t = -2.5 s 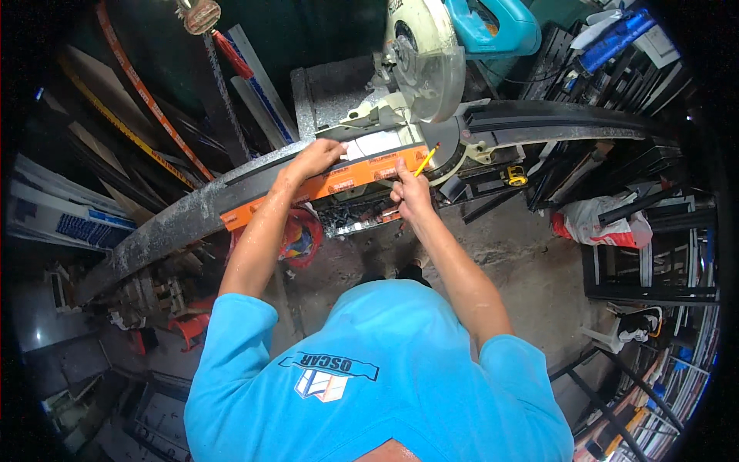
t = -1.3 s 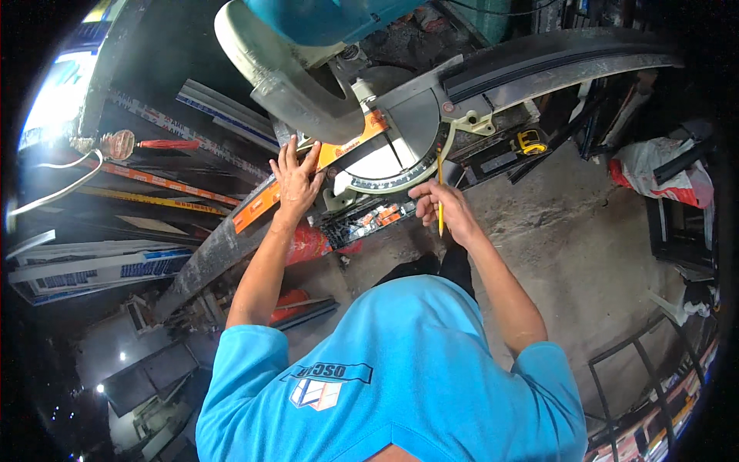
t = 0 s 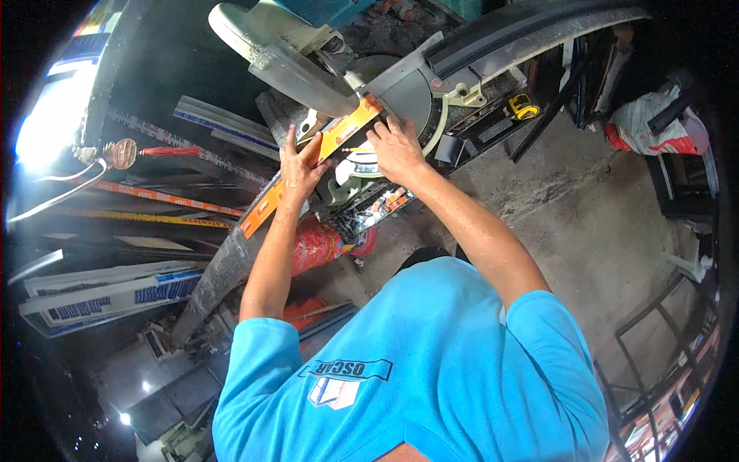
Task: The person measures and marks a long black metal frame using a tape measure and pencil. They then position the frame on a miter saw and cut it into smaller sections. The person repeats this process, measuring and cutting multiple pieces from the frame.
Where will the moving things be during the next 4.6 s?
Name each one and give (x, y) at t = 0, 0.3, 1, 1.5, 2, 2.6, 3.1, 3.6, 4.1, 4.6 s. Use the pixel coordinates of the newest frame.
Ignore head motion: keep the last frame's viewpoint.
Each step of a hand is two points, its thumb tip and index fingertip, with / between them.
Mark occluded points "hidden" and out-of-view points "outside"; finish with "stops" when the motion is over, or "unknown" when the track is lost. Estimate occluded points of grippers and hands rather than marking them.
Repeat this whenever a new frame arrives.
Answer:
yellow pencil: (363, 149) (363, 151) (361, 149) (362, 148) (416, 135) hidden hidden outside outside outside
miter saw head with teal handle: (291, 44) (291, 44) (291, 44) (291, 44) (291, 44) (341, 7) (338, 8) (346, 55) (354, 66) (355, 68)
left hand: (325, 161)/(319, 132) (320, 161)/(316, 134) (323, 159)/(317, 131) (323, 158)/(317, 131) (326, 158)/(321, 131) (333, 147)/(333, 123) (336, 148)/(332, 123) (336, 148)/(333, 123) (330, 146)/(332, 123) (329, 148)/(332, 124)
right hand: (381, 149)/(375, 134) (381, 148)/(374, 132) (380, 145)/(376, 133) (379, 144)/(376, 132) (403, 152)/(408, 153) outside outside outside outside/(388, 18) outside/(391, 24)

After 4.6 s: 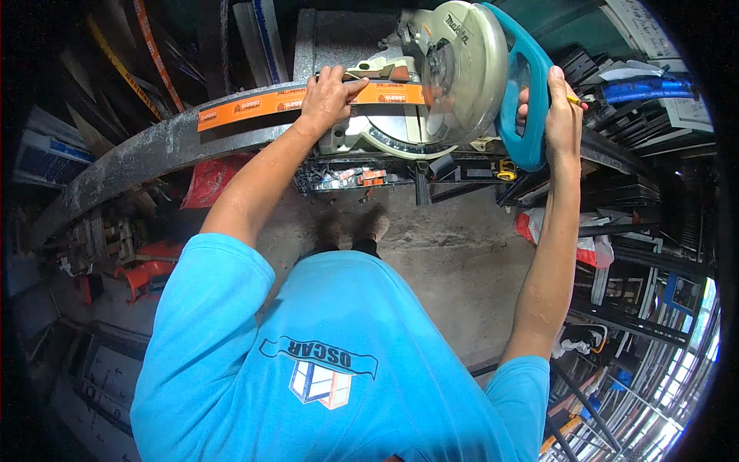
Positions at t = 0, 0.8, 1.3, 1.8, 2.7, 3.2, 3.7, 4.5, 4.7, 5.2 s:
black metal profile with orange tape: (314, 97) (314, 97) (314, 97) (314, 96) (313, 97) (312, 97) (314, 97) (231, 112) (287, 100) (318, 100)
yellow pencil: (574, 100) (572, 103) (572, 103) (567, 105) (561, 113) (556, 116) (573, 69) hidden hidden hidden
miter saw head with teal handle: (479, 74) (479, 75) (476, 79) (476, 80) (475, 80) (472, 82) (479, 65) (490, 48) (496, 42) (485, 34)
left hand: (345, 97)/(368, 81) (345, 98)/(366, 81) (345, 98)/(365, 81) (344, 99)/(365, 80) (344, 97)/(366, 81) (346, 99)/(364, 81) (345, 97)/(366, 81) (173, 88)/(180, 86) (232, 99)/(233, 97) (315, 131)/(313, 97)
right hand: (556, 69)/(530, 81) (557, 69)/(529, 83) (556, 69)/(526, 83) (554, 72)/(525, 83) (549, 79)/(523, 91) (547, 83)/(520, 95) (554, 43)/(527, 62) (558, 6)/(532, 26) (560, 2)/(539, 20) outside

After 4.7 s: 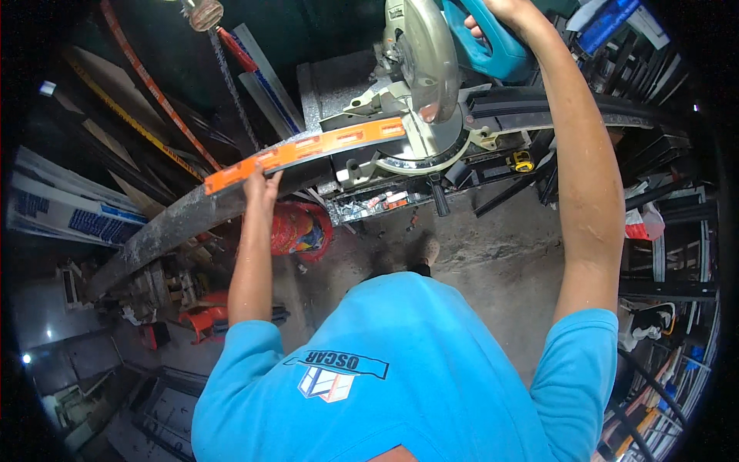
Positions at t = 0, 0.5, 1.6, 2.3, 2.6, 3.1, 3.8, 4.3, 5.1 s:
black metal profile with orange tape: (305, 150) (325, 144) (325, 135) (325, 134) (326, 134) (325, 135) stops
yellow pencil: hidden hidden hidden hidden hidden hidden hidden outside (530, 64)
miter saw head with teal handle: (441, 40) (433, 38) (432, 41) (432, 41) (433, 41) (431, 41) (446, 42) (442, 50) (439, 76)
left hand: (256, 159)/(258, 157) (330, 171)/(320, 143) (336, 146)/(346, 119) (335, 144)/(347, 118) (336, 144)/(349, 117) (335, 144)/(349, 118) (347, 143)/(360, 118) stops
right hand: outside/(462, 0) outside outside outside outside outside outside outside/(469, 2) (500, 35)/(487, 62)

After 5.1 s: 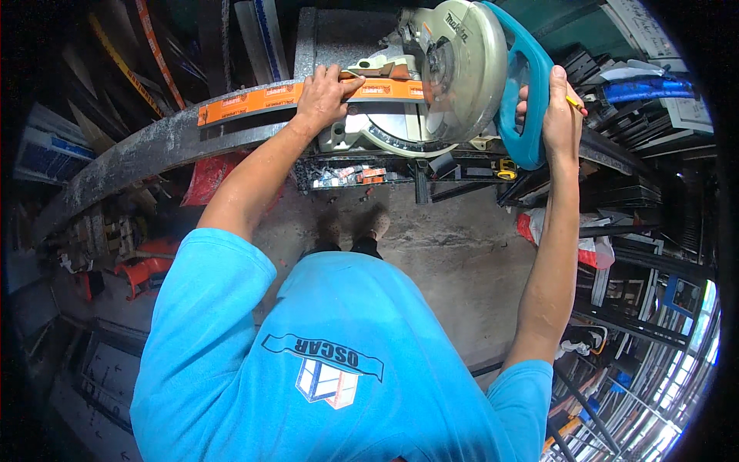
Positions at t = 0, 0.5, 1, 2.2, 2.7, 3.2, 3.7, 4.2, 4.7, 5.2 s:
black metal profile with orange tape: (321, 94) (319, 93) (320, 94) (320, 92) (320, 91) (318, 91) (285, 111) (280, 143) (294, 175) (320, 199)
yellow pencil: (574, 104) (572, 105) (573, 108) (561, 111) (557, 117) (565, 93) (568, 31) (560, 31) (573, 116) (616, 378)
miter saw head with teal handle: (479, 73) (478, 73) (477, 75) (473, 78) (470, 80) (472, 73) (467, 47) (466, 48) (489, 41) (476, 35)
left hand: (341, 98)/(363, 78) (339, 100)/(362, 78) (340, 99)/(362, 79) (340, 99)/(362, 79) (339, 99)/(361, 79) (340, 99)/(361, 79) (299, 115)/(314, 98) (279, 141)/(292, 122) (287, 181)/(297, 156) (305, 206)/(314, 180)
right hand: (561, 67)/(531, 80) (559, 69)/(530, 80) (560, 68)/(530, 80) (554, 76)/(523, 87) (550, 80)/(522, 92) (555, 59)/(526, 76) (553, 16)/(532, 35) (546, 22)/(543, 37) (558, 80)/(585, 63) (598, 458)/(557, 458)

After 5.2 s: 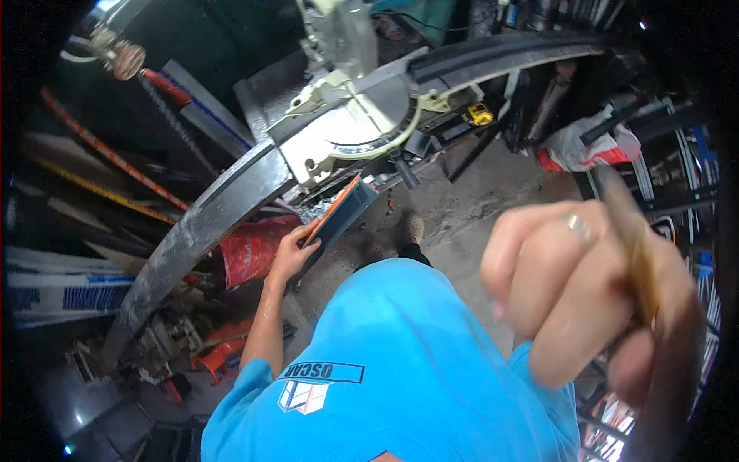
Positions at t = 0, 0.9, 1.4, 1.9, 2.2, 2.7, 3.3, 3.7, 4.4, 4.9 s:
black metal profile with orange tape: (330, 229) (348, 230) (354, 240) (358, 240) (361, 240) (360, 242) (358, 211) (360, 188) (385, 162) (403, 167)
yellow pencil: (633, 248) (565, 136) (553, 123) (487, 116) (472, 115) (459, 93) (446, 93) stops
miter saw head with teal handle: (346, 21) (346, 21) (346, 21) (346, 21) (346, 21) (346, 21) (346, 21) (346, 21) (346, 21) outside
left hand: (320, 240)/(317, 216) (343, 243)/(342, 218) (349, 254)/(346, 228) (354, 262)/(343, 238) (357, 262)/(344, 236) (361, 264)/(346, 238) (364, 228)/(341, 204) (372, 195)/(348, 178) (378, 147)/(378, 148) (386, 142)/(391, 160)
right hand: (640, 400)/(576, 408) (624, 398)/(588, 347) (537, 110)/(527, 108) (488, 110)/(482, 115) (479, 110)/(476, 115) (470, 86)/(468, 89) (445, 85)/(446, 85) (462, 95)/(460, 90) (361, 66)/outside outside

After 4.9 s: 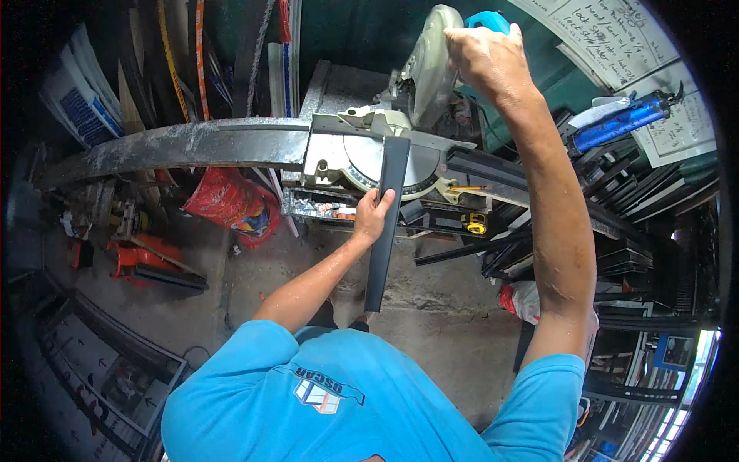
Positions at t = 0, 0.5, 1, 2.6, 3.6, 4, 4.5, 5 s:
black metal profile with orange tape: (387, 219) (396, 230) (397, 235) (389, 238) (391, 237) (385, 241) (386, 247) (388, 241)
miter saw head with teal handle: (445, 60) (438, 57) (443, 61) (442, 79) (434, 109) (434, 100) (434, 91) (434, 82)
left hand: (389, 191)/(382, 208) (403, 193)/(394, 213) (407, 204)/(397, 222) (400, 206)/(391, 223) (401, 200)/(391, 216) (392, 192)/(383, 215) (397, 207)/(388, 226) (393, 205)/(389, 222)
right hand: (456, 59)/(450, 33) (435, 38)/outside (450, 28)/(475, 28) (444, 65)/(485, 44) (445, 67)/(483, 39) unknown

